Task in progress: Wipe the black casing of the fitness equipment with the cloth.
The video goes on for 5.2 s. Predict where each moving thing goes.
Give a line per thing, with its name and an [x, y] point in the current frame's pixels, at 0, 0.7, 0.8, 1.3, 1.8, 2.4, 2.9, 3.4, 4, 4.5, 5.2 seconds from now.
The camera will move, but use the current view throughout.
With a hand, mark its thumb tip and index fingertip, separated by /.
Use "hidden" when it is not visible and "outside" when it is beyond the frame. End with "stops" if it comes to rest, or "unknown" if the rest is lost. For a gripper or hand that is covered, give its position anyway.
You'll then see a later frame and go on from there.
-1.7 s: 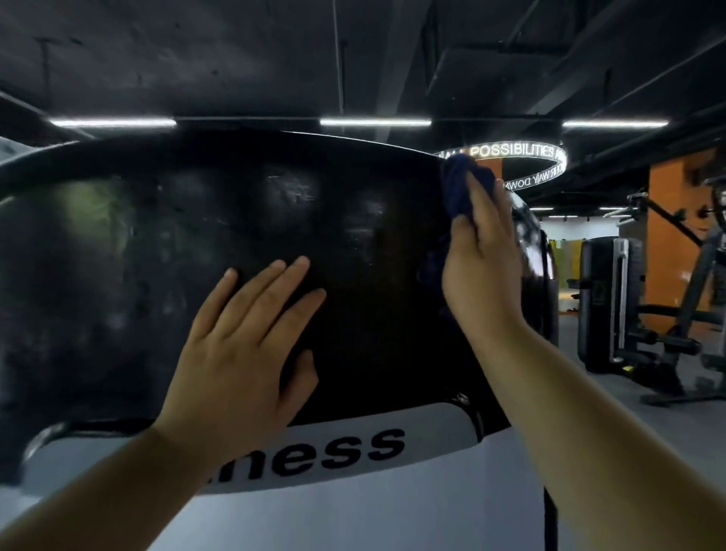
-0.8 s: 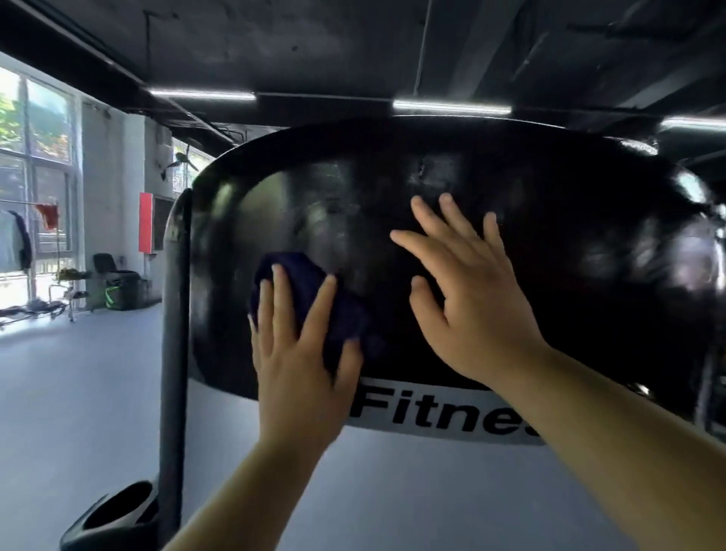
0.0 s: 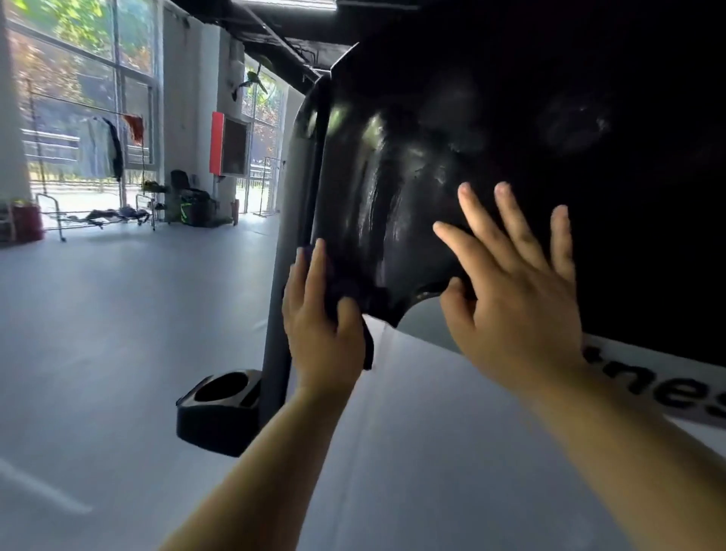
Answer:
dark blue cloth: [336, 295] [363, 312] [380, 359] [434, 341] [433, 341] [451, 308] [479, 337] [523, 402] [619, 385] outside outside
left hand: [341, 299]/[319, 236] [384, 332]/[372, 277] [398, 376]/[391, 321] [469, 383]/[475, 332] [464, 385]/[477, 327] [484, 346]/[483, 281] [514, 389]/[534, 331] [540, 442]/[578, 405] [629, 424]/[688, 378] outside outside
right hand: [457, 275]/[442, 220] [508, 322]/[481, 271] [522, 333]/[500, 280] [566, 357]/[567, 303] [567, 359]/[564, 305] [560, 367]/[566, 308] [591, 383]/[602, 322] [633, 390]/[660, 325] outside outside outside

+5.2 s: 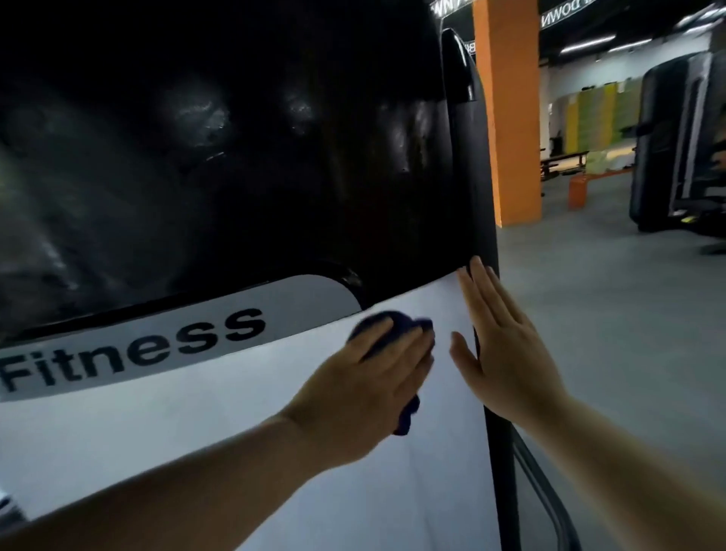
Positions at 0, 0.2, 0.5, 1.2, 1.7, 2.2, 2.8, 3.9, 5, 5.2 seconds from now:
dark blue cloth: [391, 352] [410, 275] [441, 336] [434, 368] [411, 356] [276, 378] [116, 488] [21, 478] [42, 509] outside
left hand: [394, 391]/[420, 337] [406, 287]/[424, 216] [447, 367]/[469, 321] [424, 388]/[457, 354] [407, 384]/[433, 334] [289, 403]/[301, 358] [143, 485]/[95, 455] [5, 478]/[4, 459] [46, 511]/[17, 490] outside/[83, 550]
right hand: [452, 333]/[464, 268] [459, 344]/[476, 282] [466, 363]/[489, 310] [488, 371]/[499, 318] [464, 355]/[469, 308] [373, 367]/[378, 315] [160, 400]/[102, 361] [15, 443]/[2, 412] [38, 509]/[27, 473] [47, 524]/[47, 482]

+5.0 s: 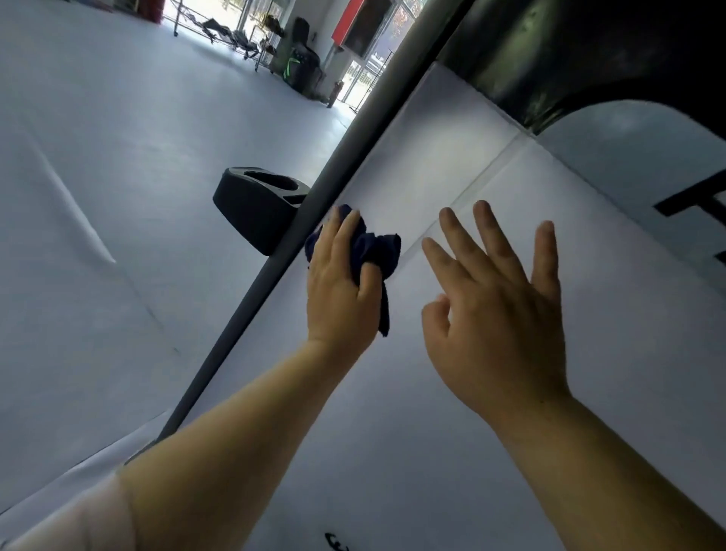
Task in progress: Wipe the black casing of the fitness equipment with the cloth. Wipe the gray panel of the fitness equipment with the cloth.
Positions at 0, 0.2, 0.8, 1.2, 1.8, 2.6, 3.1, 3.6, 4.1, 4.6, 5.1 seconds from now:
dark blue cloth: [357, 252] [297, 311] [393, 316] [454, 414] [519, 393] [564, 546] outside outside outside outside outside
left hand: [365, 261]/[353, 214] [289, 296]/[290, 286] [413, 327]/[401, 261] [471, 442]/[505, 397] [546, 425]/[589, 380] outside outside outside outside/[683, 546] outside outside
right hand: [436, 288]/[432, 237] [447, 316]/[438, 264] [502, 422]/[493, 357] [552, 490]/[558, 425] [569, 539]/[608, 493] outside outside outside outside outside outside

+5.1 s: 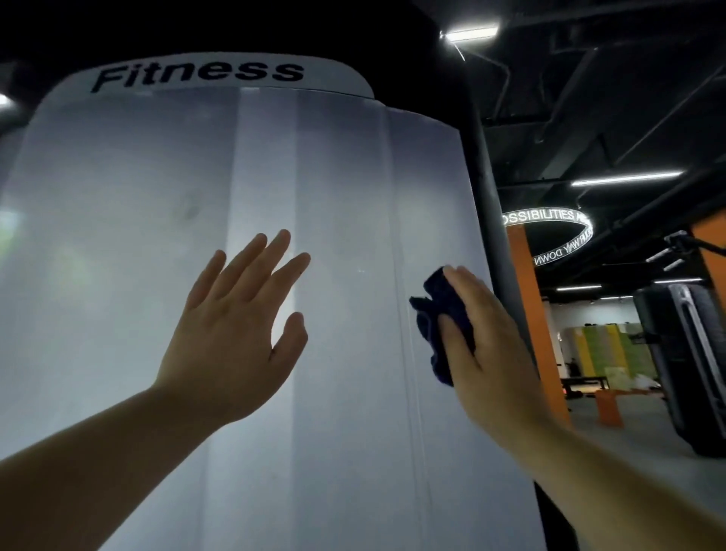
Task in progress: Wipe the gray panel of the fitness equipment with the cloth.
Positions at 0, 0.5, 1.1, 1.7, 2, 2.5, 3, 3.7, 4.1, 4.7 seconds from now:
dark blue cloth: [442, 320] [443, 383] [346, 381] [280, 271] [214, 336] [189, 310] [139, 301] [47, 348] outside outside
left hand: [297, 311]/[302, 258] [294, 315]/[299, 261] [240, 337]/[249, 282] [112, 387]/[123, 316] [97, 392]/[114, 325] [76, 399]/[98, 337] [2, 422]/[2, 356] [95, 363]/[74, 361] [20, 370]/[3, 334] outside
right hand: [440, 316]/[443, 267] [437, 396]/[435, 339] [354, 393]/[326, 341] [267, 272]/[275, 236] [206, 343]/[198, 308] [182, 311]/[185, 268] [119, 303]/[143, 259] [163, 355]/[146, 304] [148, 396]/[134, 330] [21, 395]/[35, 329]

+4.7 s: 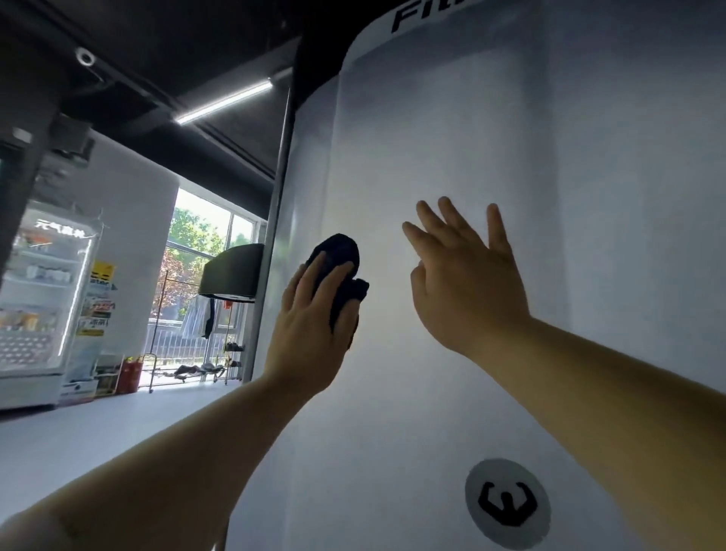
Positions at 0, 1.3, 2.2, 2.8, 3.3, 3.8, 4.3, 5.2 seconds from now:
dark blue cloth: [338, 275] [272, 296] [282, 310] [375, 309] [531, 359] [653, 381] [678, 333] outside
left hand: [353, 296]/[344, 256] [281, 301]/[277, 275] [292, 304]/[283, 282] [397, 343]/[389, 279] [511, 409]/[557, 370] [668, 345]/[705, 300] [579, 300]/[592, 251] [658, 320]/[659, 258]
right hand: [415, 252]/[403, 211] [334, 299]/[345, 259] [341, 329]/[344, 284] [481, 327]/[475, 272] [596, 352]/[595, 283] [630, 442]/[698, 311] [644, 344]/[638, 314] outside

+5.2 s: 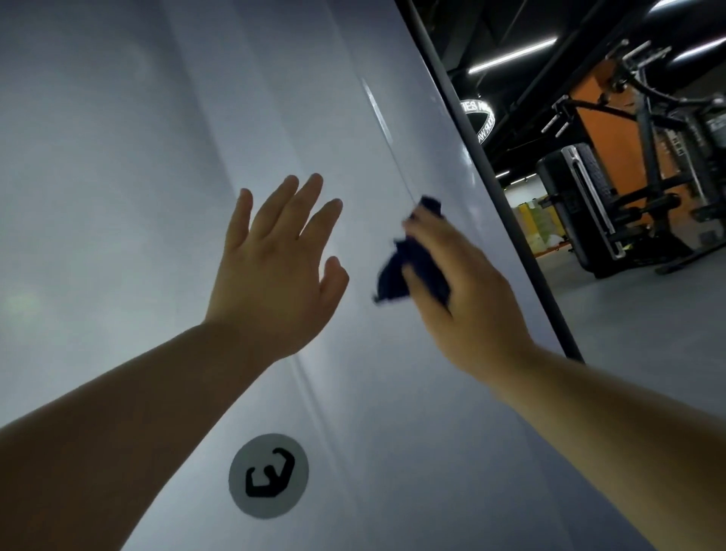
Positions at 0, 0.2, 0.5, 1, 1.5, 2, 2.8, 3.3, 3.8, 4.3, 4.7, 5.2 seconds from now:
dark blue cloth: [415, 261] [500, 263] [439, 249] [500, 273] [500, 317] [525, 365] [443, 397] [351, 401] [260, 380] [95, 357] [95, 396] outside
left hand: [331, 253]/[324, 201] [370, 279]/[368, 225] [371, 280]/[369, 228] [372, 307]/[385, 264] [406, 360]/[425, 323] [500, 370]/[558, 326] [446, 458]/[454, 411] [339, 431]/[374, 404] [261, 416]/[279, 379] [134, 373]/[110, 327] [110, 429]/[115, 379] outside
right hand: [406, 268]/[401, 221] [495, 253]/[485, 238] [431, 251]/[425, 220] [499, 272]/[486, 259] [492, 319]/[507, 275] [605, 310]/[564, 273] [509, 347]/[510, 300] [434, 368]/[444, 300] [360, 402]/[360, 321] [345, 456]/[335, 373] [288, 464]/[256, 393] [136, 448]/[81, 389]

